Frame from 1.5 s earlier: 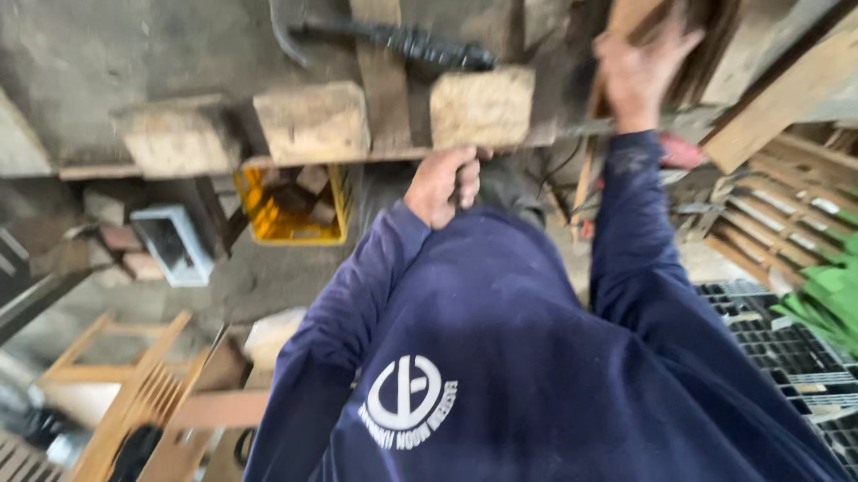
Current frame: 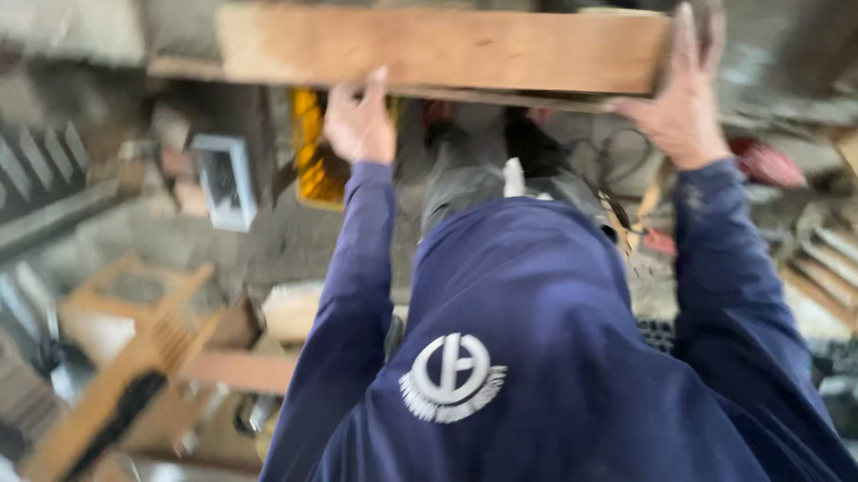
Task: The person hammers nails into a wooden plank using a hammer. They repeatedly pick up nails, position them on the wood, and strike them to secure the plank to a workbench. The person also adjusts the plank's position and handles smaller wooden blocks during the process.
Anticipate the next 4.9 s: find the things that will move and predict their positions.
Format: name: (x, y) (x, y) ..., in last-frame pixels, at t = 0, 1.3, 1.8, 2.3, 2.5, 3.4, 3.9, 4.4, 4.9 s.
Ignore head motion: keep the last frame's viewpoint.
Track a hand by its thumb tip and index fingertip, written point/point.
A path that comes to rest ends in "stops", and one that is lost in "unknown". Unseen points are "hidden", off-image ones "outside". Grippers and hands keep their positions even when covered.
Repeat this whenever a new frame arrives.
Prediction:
reddish wooden plank: (442, 48) (524, 59) (534, 64) (534, 66) (537, 63) (530, 60) (467, 30) (467, 30) (523, 49)
claw hammer with black grip: outside outside outside outside outside outside outside (646, 51) (753, 176)
handful of nails: hidden hidden hidden hidden hidden hidden (554, 63) (548, 52) (613, 46)
pale wooden block: hidden (628, 36) (628, 38) (630, 40) (635, 41) (644, 33) (656, 16) outside outside
left hand: (386, 71)/(374, 85) (598, 120)/(632, 27) (604, 120)/(638, 29) (594, 121)/(630, 35) (600, 123)/(633, 34) (600, 136)/(624, 38) (548, 29)/(563, 0) (541, 23)/(546, 25) (654, 20)/(655, 37)

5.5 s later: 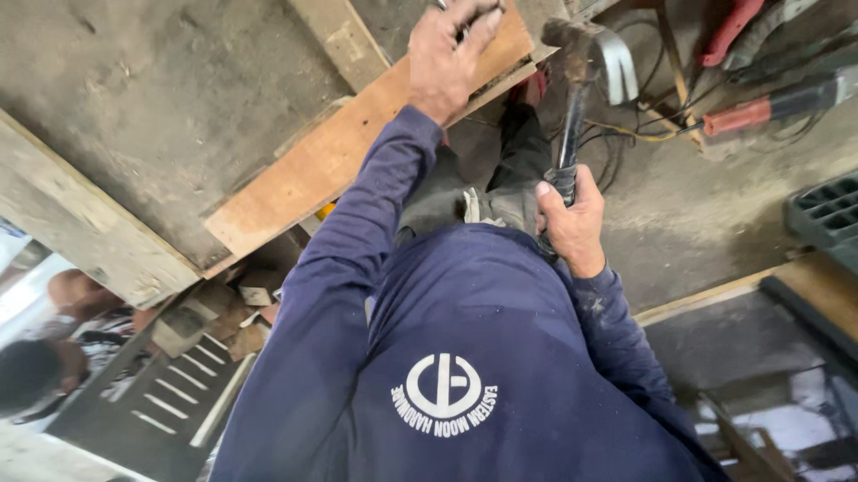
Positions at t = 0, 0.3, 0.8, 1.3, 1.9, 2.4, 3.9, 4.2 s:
reddish wooden plank: (362, 134) (359, 118) (342, 127) (333, 127) (324, 135) (315, 135) hidden (362, 109)
claw hammer with black grip: (571, 127) (565, 117) (530, 121) (591, 148) (513, 116) (503, 106) (531, 111) (534, 110)
handful of nails: (463, 27) (464, 42) (481, 37) (444, 19) (399, 12) outside hidden hidden
left hand: (491, 23)/(488, 15) (473, 43)/(480, 30) (494, 37)/(496, 24) (449, 13)/outside (413, 7)/outside outside unknown
right hand: (541, 186)/(552, 187) (539, 184)/(547, 183) (530, 180)/(538, 173) (535, 177)/(542, 175) (545, 167)/(546, 167) (524, 148)/(530, 155) (611, 110)/(622, 76) (578, 157)/(593, 125)

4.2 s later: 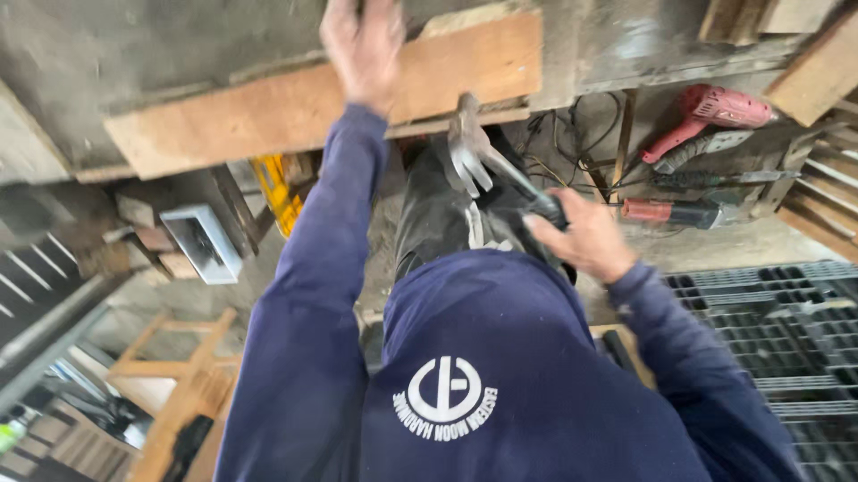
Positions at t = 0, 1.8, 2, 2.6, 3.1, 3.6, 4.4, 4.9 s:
reddish wooden plank: (328, 100) hidden hidden hidden (323, 104) (302, 111) (314, 99) (305, 108)
claw hammer with black grip: (509, 174) (501, 173) (512, 154) (494, 179) (522, 158) (491, 155) (541, 155) (651, 278)
handful of nails: hidden hidden hidden hidden (419, 42) (436, 56) (418, 48) (360, 35)
right hand: (529, 218)/(548, 192) (550, 191)/(566, 164) (555, 175)/(571, 148) (539, 205)/(558, 180) (513, 211)/(517, 202) (489, 195)/(498, 193) (491, 198)/(498, 197) (562, 201)/(551, 177)

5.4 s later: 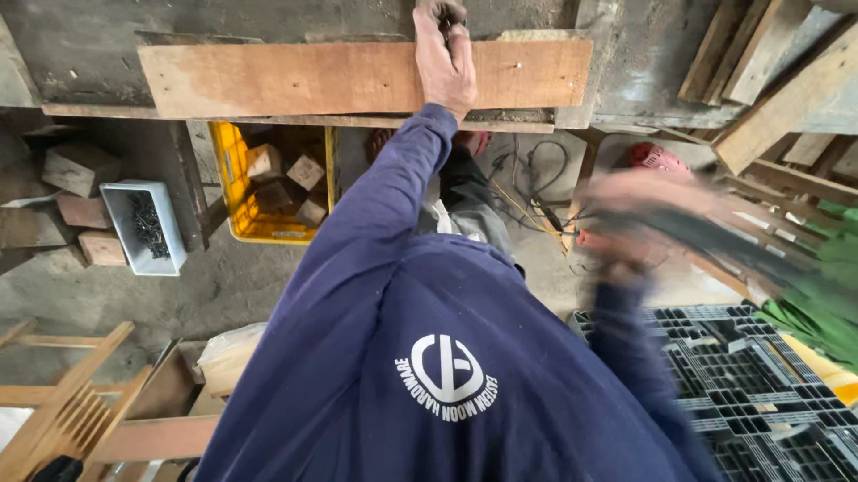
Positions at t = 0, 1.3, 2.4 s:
reddish wooden plank: (367, 76) (310, 93) (218, 109)
claw hammer with black grip: (704, 238) outside outside
left hand: (452, 28)/(452, 13) (254, 146)/(250, 141) (138, 161)/(41, 109)
right hand: (553, 174)/(548, 175) (508, 10)/outside (277, 186)/(280, 148)

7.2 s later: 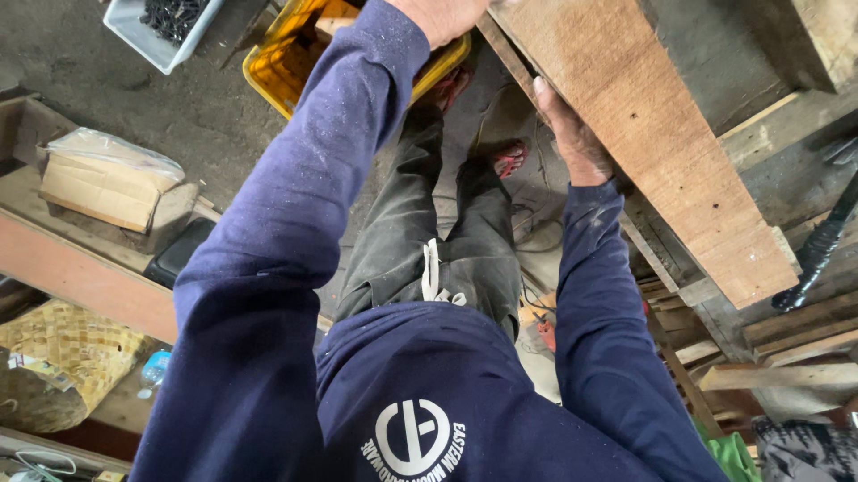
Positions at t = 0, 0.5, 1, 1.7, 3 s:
reddish wooden plank: (643, 120) (678, 137) (743, 167) (743, 167) (723, 159)
claw hammer with black grip: (828, 228) (828, 228) outside outside (618, 146)
handful of nails: hidden hidden (551, 131) (602, 120) outside
right hand: (540, 92)/(568, 69) (552, 96)/(598, 59) (848, 247)/outside outside (590, 207)/(592, 205)

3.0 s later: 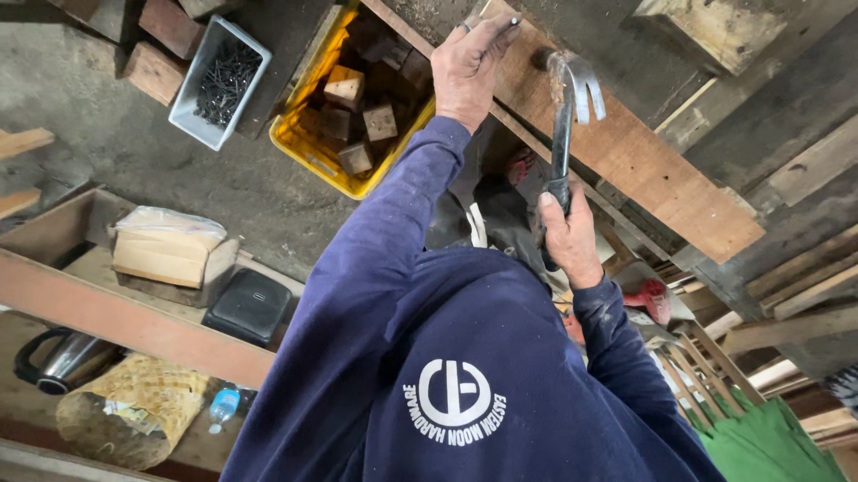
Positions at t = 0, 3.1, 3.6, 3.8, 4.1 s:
reddish wooden plank: (610, 134) (584, 122) (582, 119) (591, 112) (612, 133)
claw hammer with black grip: (562, 147) (676, 170) (667, 177) (713, 188) (560, 123)
left hand: (513, 31)/(512, 11) outside outside outside outside
right hand: (543, 195)/(548, 195) (663, 153)/(642, 157) (668, 165)/(641, 156) (601, 189)/(591, 175) (545, 169)/(546, 171)

